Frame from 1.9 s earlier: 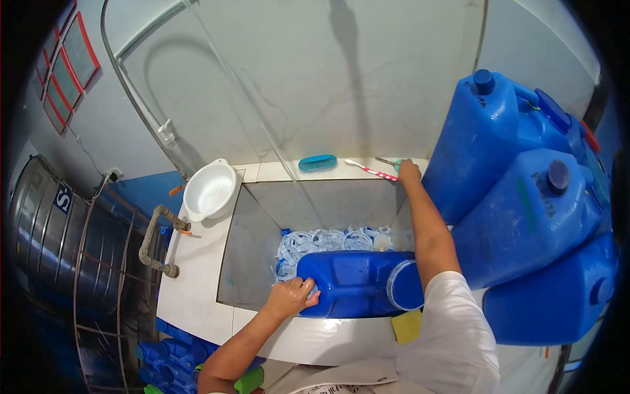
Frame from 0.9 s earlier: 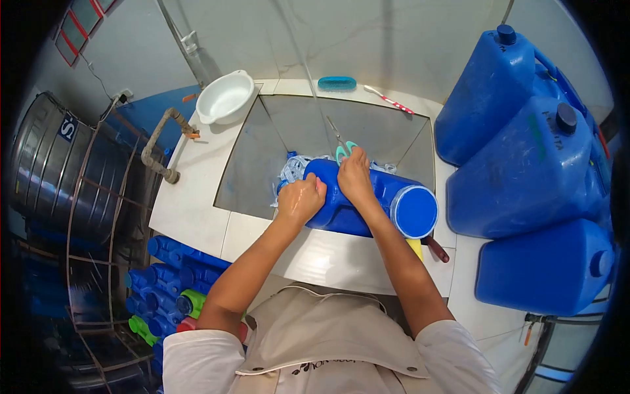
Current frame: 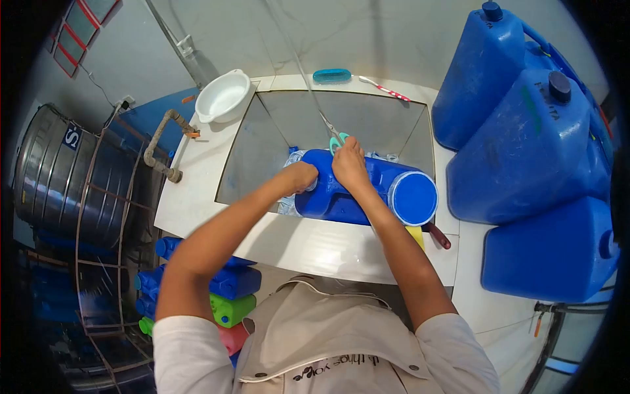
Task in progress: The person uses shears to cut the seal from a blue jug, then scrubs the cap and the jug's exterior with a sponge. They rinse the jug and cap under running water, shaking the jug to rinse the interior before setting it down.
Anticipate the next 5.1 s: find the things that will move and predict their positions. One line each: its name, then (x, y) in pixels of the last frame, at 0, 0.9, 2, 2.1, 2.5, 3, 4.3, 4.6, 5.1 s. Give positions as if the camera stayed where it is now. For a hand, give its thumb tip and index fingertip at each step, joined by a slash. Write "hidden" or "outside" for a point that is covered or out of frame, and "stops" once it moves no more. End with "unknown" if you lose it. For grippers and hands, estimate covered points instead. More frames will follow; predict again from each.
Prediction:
green-handled scissors: (336, 137) (342, 132) (266, 166) (261, 167) (250, 166) (238, 137) (283, 117) (279, 108) (340, 100)
blue plastic jug: (358, 189) (359, 187) (317, 183) stops
small blue cap: (311, 184) (307, 179) (241, 133) (241, 134) (237, 134) (224, 146) (243, 147) (243, 167) (230, 157)
large round blue lid: (413, 198) (414, 194) (398, 195) stops
small clear plastic seal: hidden (307, 181) (253, 130) (252, 131) (250, 131) (240, 146) (274, 140) (279, 141) (325, 122)
white and blue plastic seal band: (392, 194) (393, 183) (319, 176) stops
left hand: (317, 170)/(307, 176) (320, 174)/(300, 190) (260, 132)/(260, 136) (259, 136)/(258, 135) (257, 141)/(257, 129) (248, 148)/(248, 139) (255, 144)/(265, 121) (257, 168)/(273, 134) (250, 150)/(258, 141)
right hand: (338, 146)/(347, 137) (345, 145)/(353, 137) (278, 158)/(268, 186) (276, 158)/(262, 187) (267, 155)/(251, 184) (250, 149)/(253, 129) (291, 128)/(300, 118) (292, 116)/(297, 104) (346, 111)/(355, 104)

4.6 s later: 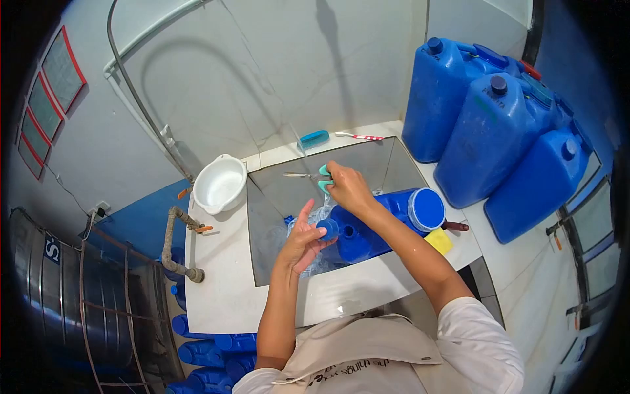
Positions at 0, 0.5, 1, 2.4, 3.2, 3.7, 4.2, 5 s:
green-handled scissors: (316, 176) (350, 157) (328, 243) (332, 222) (366, 221) (316, 180) (309, 210) (314, 218)
blue plastic jug: (380, 228) (380, 228) (380, 228) (312, 246) stops
small blue cap: (327, 230) (303, 227) (305, 218) (230, 264) stops
large round blue lid: (427, 210) (427, 210) (427, 210) (325, 239) (334, 238) (336, 236) (332, 240) (329, 243)
small clear plastic seal: (326, 204) (343, 179) hidden hidden hidden hidden hidden hidden
white and blue plastic seal band: (411, 212) (411, 212) (411, 212) (313, 219) (350, 234) (351, 230) (351, 237) (348, 252)
left hand: (330, 229)/(319, 200) (306, 219)/(306, 210) (292, 205)/(308, 206) (313, 230)/(311, 220) (326, 225)/(310, 226) (337, 223)/(326, 213) (322, 235)/(309, 246) (316, 248)/(310, 242)
right hand: (329, 180)/(332, 168) (359, 164)/(363, 156) (326, 250)/(335, 259) (322, 223)/(330, 215) (353, 229)/(355, 209) (312, 173)/(302, 178) (302, 203)/(301, 210) (309, 218)/(316, 213)

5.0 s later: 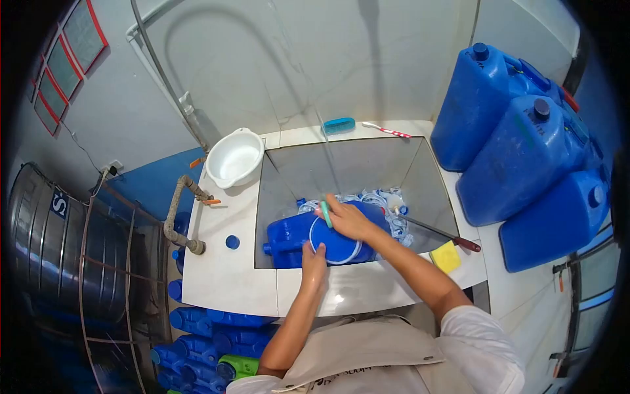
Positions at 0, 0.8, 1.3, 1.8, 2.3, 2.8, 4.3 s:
green-handled scissors: (325, 211) (340, 233) (330, 193) (376, 125) (383, 162) hidden (325, 174)
large round blue lid: (336, 239) (320, 224) (333, 207) (339, 162) (267, 121) (283, 111) (302, 109)
white and blue plastic seal band: (353, 255) (300, 205) (323, 186) (370, 153) hidden hidden hidden
left hand: (322, 242)/(317, 234) (308, 205)/(305, 197) (326, 193)/(318, 182) (324, 186)/(319, 176) (263, 156)/(257, 141) (277, 153)/(268, 129) (273, 155)/(273, 133)
right hand: (319, 210)/(328, 205) (344, 223)/(344, 252) (344, 197)/(342, 180) (372, 130)/(377, 126) (389, 159)/(384, 162) (332, 174)/(334, 171) (336, 174)/(335, 166)

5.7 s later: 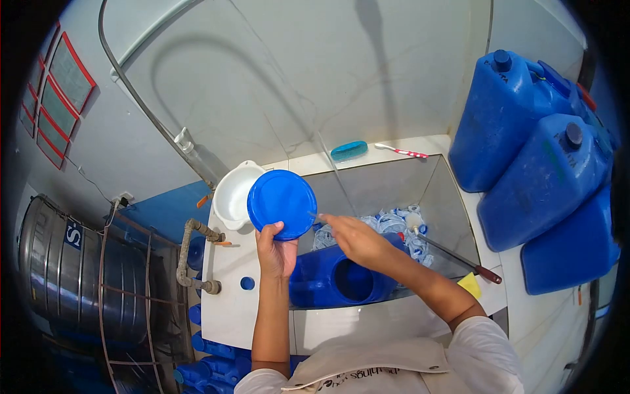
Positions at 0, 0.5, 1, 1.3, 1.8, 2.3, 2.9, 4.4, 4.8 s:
green-handled scissors: (324, 219) (317, 231) (322, 220) (310, 239) (304, 239) (316, 219) (330, 196) (314, 232) hidden
large round blue lid: (282, 205) (281, 205) (279, 205) (278, 204) (271, 205) (270, 204) (290, 211) (274, 205) (266, 204)
left hand: (281, 220)/(273, 196) (282, 228)/(273, 198) (286, 229)/(272, 199) (255, 221)/(266, 197) (250, 232)/(258, 203) (242, 233)/(256, 199) (243, 200)/(279, 189) (287, 224)/(267, 195) (266, 225)/(253, 196)
right hand: (335, 234)/(325, 218) (333, 243)/(325, 231) (331, 240)/(325, 229) (323, 248)/(318, 239) (320, 243)/(319, 238) (321, 241)/(319, 234) (323, 204)/(323, 199) (331, 246)/(325, 231) (343, 237)/(336, 224)

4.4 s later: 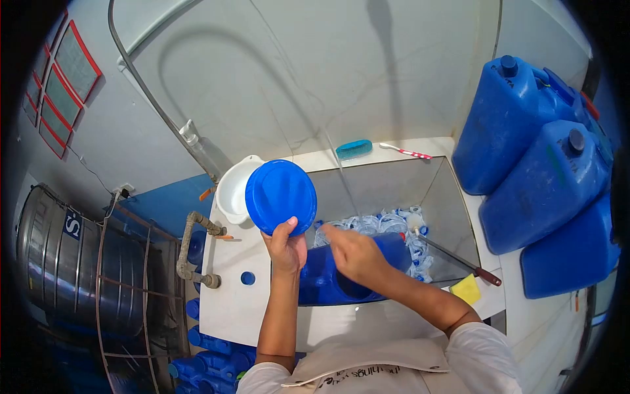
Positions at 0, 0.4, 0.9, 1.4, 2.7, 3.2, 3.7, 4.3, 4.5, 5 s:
green-handled scissors: (320, 227) hidden hidden hidden hidden (316, 234) (314, 234) (311, 234) (312, 248) hidden
large round blue lid: (281, 198) (273, 197) (281, 203) (285, 204) hidden (277, 208) (286, 218) (276, 205) stops
left hand: (293, 218)/(274, 189) (273, 218)/(260, 188) (283, 225)/(275, 191) (282, 226)/(277, 191) unknown
right hand: (336, 242)/(331, 226) (348, 233)/(342, 219) (340, 242)/(334, 226) (346, 231)/(337, 217) (330, 256)/(323, 239) (331, 244)/(324, 229) (338, 217)/(333, 202) (322, 236)/(326, 233) (325, 246)/(324, 240) (326, 243)/(326, 238)

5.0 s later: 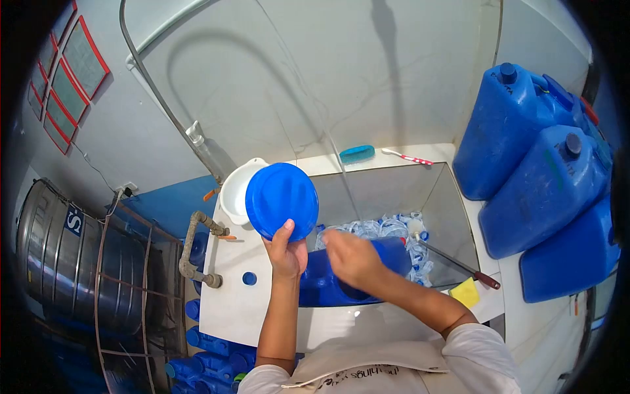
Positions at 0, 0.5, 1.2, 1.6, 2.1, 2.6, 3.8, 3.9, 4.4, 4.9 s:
green-handled scissors: hidden hidden (333, 231) (334, 217) (253, 236) (246, 251) stops
large round blue lid: (282, 202) (280, 202) (289, 211) (289, 222) (236, 272) (349, 250) (339, 224) (341, 224) (329, 227) (277, 227)
yellow sponge: (465, 293) (465, 293) (465, 293) (465, 293) (465, 293) (476, 296) hidden hidden (327, 213) (262, 221)
left hand: (287, 219)/(274, 193) (286, 219)/(273, 195) (280, 230)/(285, 198) (277, 241)/(286, 208) (231, 277)/(235, 262) (315, 235)/(347, 231) (318, 226)/(330, 218) (318, 225)/(331, 217) (305, 216)/(326, 205) (248, 223)/(266, 212)
right hand: (329, 242)/(329, 238) (329, 245)/(329, 238) (348, 233)/(348, 229) (345, 225)/(344, 222) (255, 242)/(253, 234) (435, 276)/(446, 259) (416, 279)/(417, 277) (418, 274)/(418, 271) (337, 200)/(336, 188) (254, 222)/(253, 209)

